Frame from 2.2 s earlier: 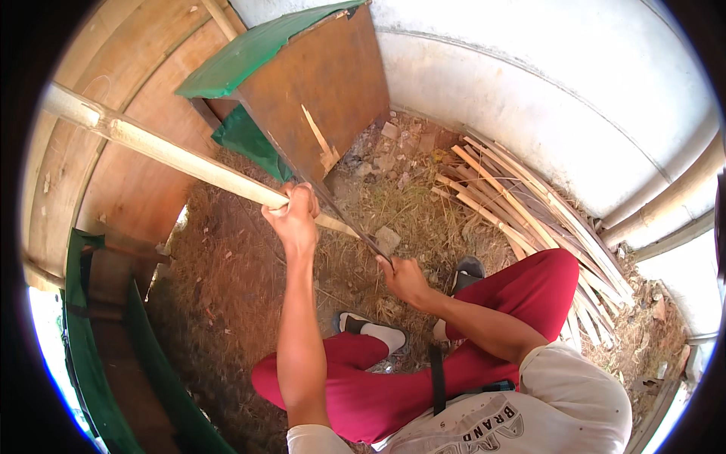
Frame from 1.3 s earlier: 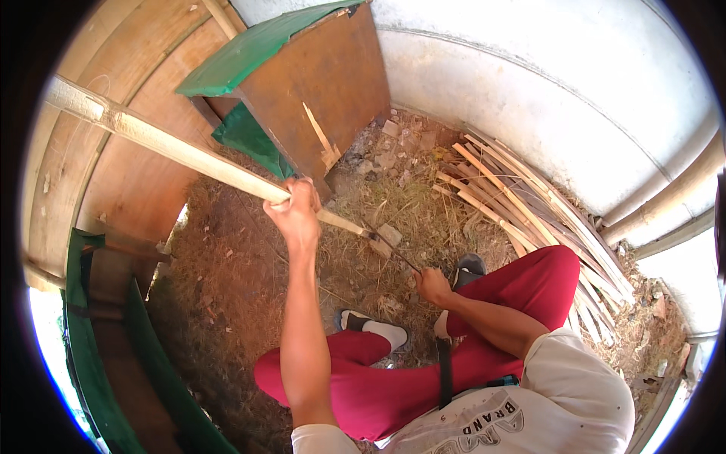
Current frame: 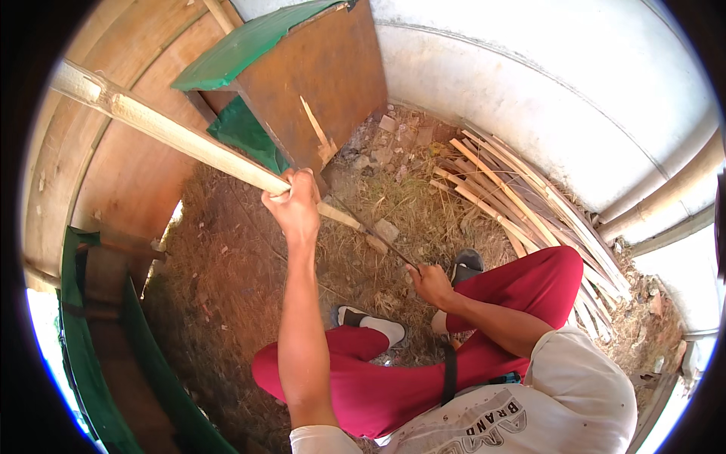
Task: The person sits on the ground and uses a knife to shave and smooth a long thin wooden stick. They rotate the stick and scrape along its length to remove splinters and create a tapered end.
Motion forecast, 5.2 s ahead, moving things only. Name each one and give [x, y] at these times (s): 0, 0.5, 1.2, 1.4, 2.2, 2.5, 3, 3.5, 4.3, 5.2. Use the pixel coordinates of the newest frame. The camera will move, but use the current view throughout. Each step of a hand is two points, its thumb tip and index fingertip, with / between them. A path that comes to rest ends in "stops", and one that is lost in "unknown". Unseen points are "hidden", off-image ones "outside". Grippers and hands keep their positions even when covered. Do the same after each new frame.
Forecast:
long bamboo strip: [229, 162] [226, 159] [222, 148] [221, 165] [216, 188] [228, 183] [222, 195] [226, 200] [215, 210] [214, 228]
machete: [372, 233] [389, 242] [374, 219] [361, 218] [366, 229] [365, 231] [382, 240] [374, 234] [373, 239] [345, 239]
left hand: [303, 170]/[295, 192] [296, 163]/[296, 184] [271, 175]/[294, 180] [272, 187]/[294, 193] [275, 202]/[304, 207] [279, 201]/[305, 207] [279, 204]/[305, 205] [267, 206]/[292, 210] [246, 216]/[273, 216] [246, 239]/[278, 230]
right hand: [409, 271]/[421, 280] [412, 269]/[422, 280] [399, 251]/[403, 267] [391, 250]/[400, 267] [375, 248]/[382, 255] [373, 249]/[384, 261] [393, 258]/[402, 269] [389, 256]/[399, 273] [397, 265]/[408, 278] [370, 261]/[383, 274]

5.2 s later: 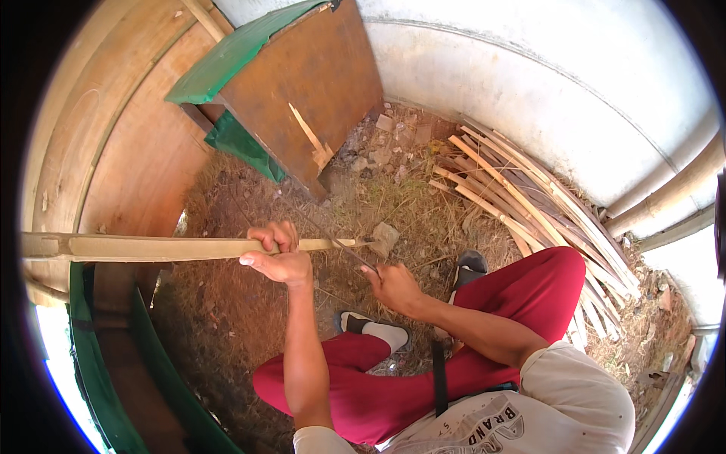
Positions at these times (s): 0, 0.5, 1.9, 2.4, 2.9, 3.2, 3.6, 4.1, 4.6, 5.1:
long bamboo strip: [204, 249] [205, 252] [200, 255] [205, 190] [213, 172] [210, 182] [216, 173] [213, 176] [210, 194] [224, 175]
machete: [343, 246] [353, 242] [388, 247] [400, 242] [399, 239] [399, 241] [395, 238] [384, 227] [375, 227] [360, 210]
left hand: [235, 259]/[269, 246] [244, 263]/[276, 249] [249, 267]/[281, 251] [239, 217]/[281, 206] [240, 209]/[293, 201] [242, 216]/[295, 208] [247, 218]/[301, 208] [247, 219]/[302, 210] [255, 230]/[309, 215] [268, 223]/[322, 211]
right hand: [369, 268]/[383, 280] [383, 268]/[394, 279] [408, 269]/[419, 279] [424, 263]/[430, 260] [421, 258]/[430, 258] [417, 256]/[426, 262] [411, 254]/[416, 266] [399, 248]/[403, 265] [390, 247]/[400, 261] [378, 237]/[380, 260]

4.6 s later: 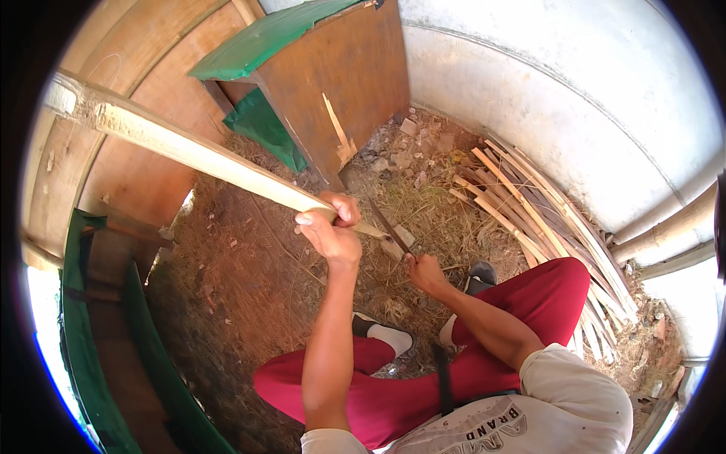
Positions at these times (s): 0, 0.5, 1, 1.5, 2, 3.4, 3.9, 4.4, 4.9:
long bamboo strip: [240, 174] [260, 155] [263, 141] [267, 144] [251, 170] [249, 163] [257, 147] [289, 137] [317, 124]
machete: [390, 230] [380, 211] [374, 212] [373, 208] [369, 206] [373, 211] [374, 211] [379, 195] [389, 214]
left hand: [288, 217]/[341, 209] [305, 211]/[356, 207] [309, 210]/[360, 202] [310, 206]/[358, 201] [292, 213]/[343, 205] [291, 213]/[336, 205] [304, 211]/[351, 205] [313, 198]/[361, 196] [353, 171]/[364, 179]
right hand: [404, 251]/[412, 266] [396, 240]/[395, 263] [394, 242]/[406, 255] [395, 239]/[403, 243] [392, 245]/[401, 252] [394, 248]/[403, 253] [395, 248]/[404, 254] [398, 236]/[407, 244] [404, 237]/[412, 250]

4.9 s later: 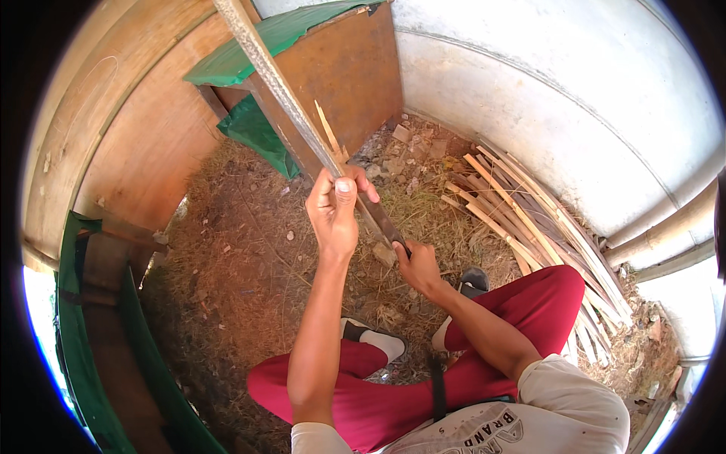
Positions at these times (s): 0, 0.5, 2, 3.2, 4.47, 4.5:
long bamboo strip: [309, 132] [270, 145] [270, 161] [256, 160] [280, 161] [281, 161]
machete: [382, 220] [378, 216] [373, 224] [381, 236] [386, 245] [385, 245]
left hand: [343, 179]/[355, 186] [332, 182]/[338, 187] [332, 196]/[339, 204] [321, 192]/[330, 199] stops
right hand: [396, 243]/[405, 256] [397, 247]/[407, 259] [391, 253]/[401, 259] [401, 266]/[411, 272] [403, 271]/[414, 279] [402, 270]/[413, 278]

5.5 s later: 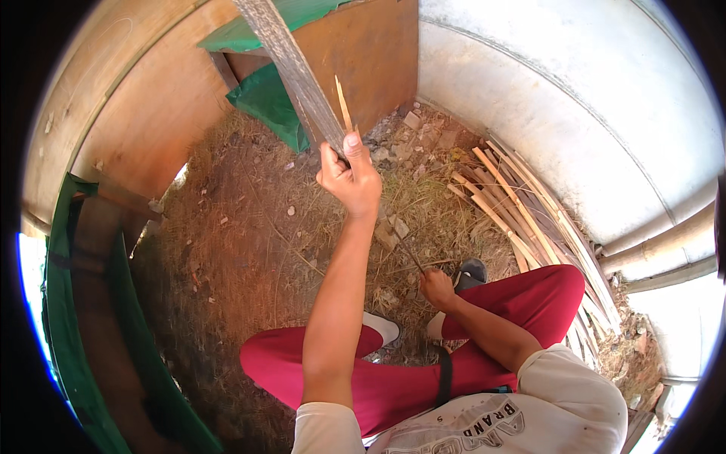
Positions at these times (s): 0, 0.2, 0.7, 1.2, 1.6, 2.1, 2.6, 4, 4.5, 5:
long bamboo strip: [320, 113] [321, 119] [303, 117] [273, 104] [236, 107] [218, 126] [205, 139] [299, 112] [257, 125] [250, 126]
machete: [407, 250] [395, 230] [406, 255] [406, 250] [409, 249] [407, 247] [409, 244] [402, 246] [396, 226] [402, 224]
left hand: [350, 133]/[355, 148] [348, 136]/[352, 151] [335, 133]/[341, 151] [280, 93]/[296, 113] [242, 96]/[262, 111] [210, 106]/[230, 117] [188, 123]/[209, 131] [336, 136]/[342, 146] [327, 154]/[318, 152] [296, 141]/[299, 138]
right hand: [417, 271]/[425, 275] [410, 261]/[419, 270] [421, 280]/[428, 286] [421, 278]/[427, 286] [423, 277]/[427, 281] [418, 271]/[422, 278] [419, 268]/[424, 278] [413, 274]/[420, 282] [411, 258]/[418, 268] [414, 253]/[421, 265]

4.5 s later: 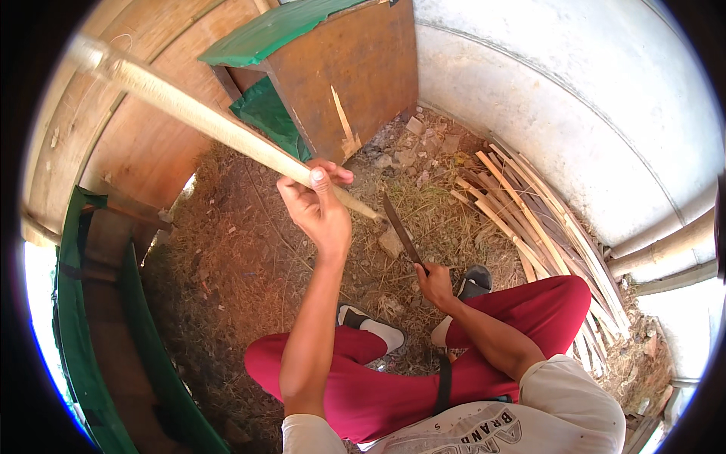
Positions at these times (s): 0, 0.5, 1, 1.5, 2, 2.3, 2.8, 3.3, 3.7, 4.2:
long bamboo strip: [250, 143] [243, 144] [165, 149] [113, 187] [143, 208] [153, 230] [162, 276] [160, 272] [141, 248] [356, 184]
machete: [402, 233] [407, 231] [422, 192] [597, 267] hidden hidden hidden hidden hidden hidden
blue utility knife: [497, 398] [497, 398] [497, 398] [497, 398] [497, 398] [497, 398] [497, 398] [471, 405] [561, 365] [382, 289]
left hand: [319, 169]/[312, 166] [289, 157]/[292, 153] [162, 134]/[169, 125] [71, 155]/[78, 141] [68, 200]/[70, 193] [65, 222]/[67, 216] [65, 267]/[67, 256] [71, 250]/[73, 239] [69, 211]/[72, 199] outside
right hand: [417, 265]/[424, 274] [419, 260]/[426, 271] [448, 225]/[457, 234] [600, 303]/[595, 321] [517, 373]/[516, 387] [518, 364]/[516, 374] [545, 344]/[545, 345] [478, 408]/[477, 394] [562, 362]/[566, 354] [341, 278]/[345, 275]

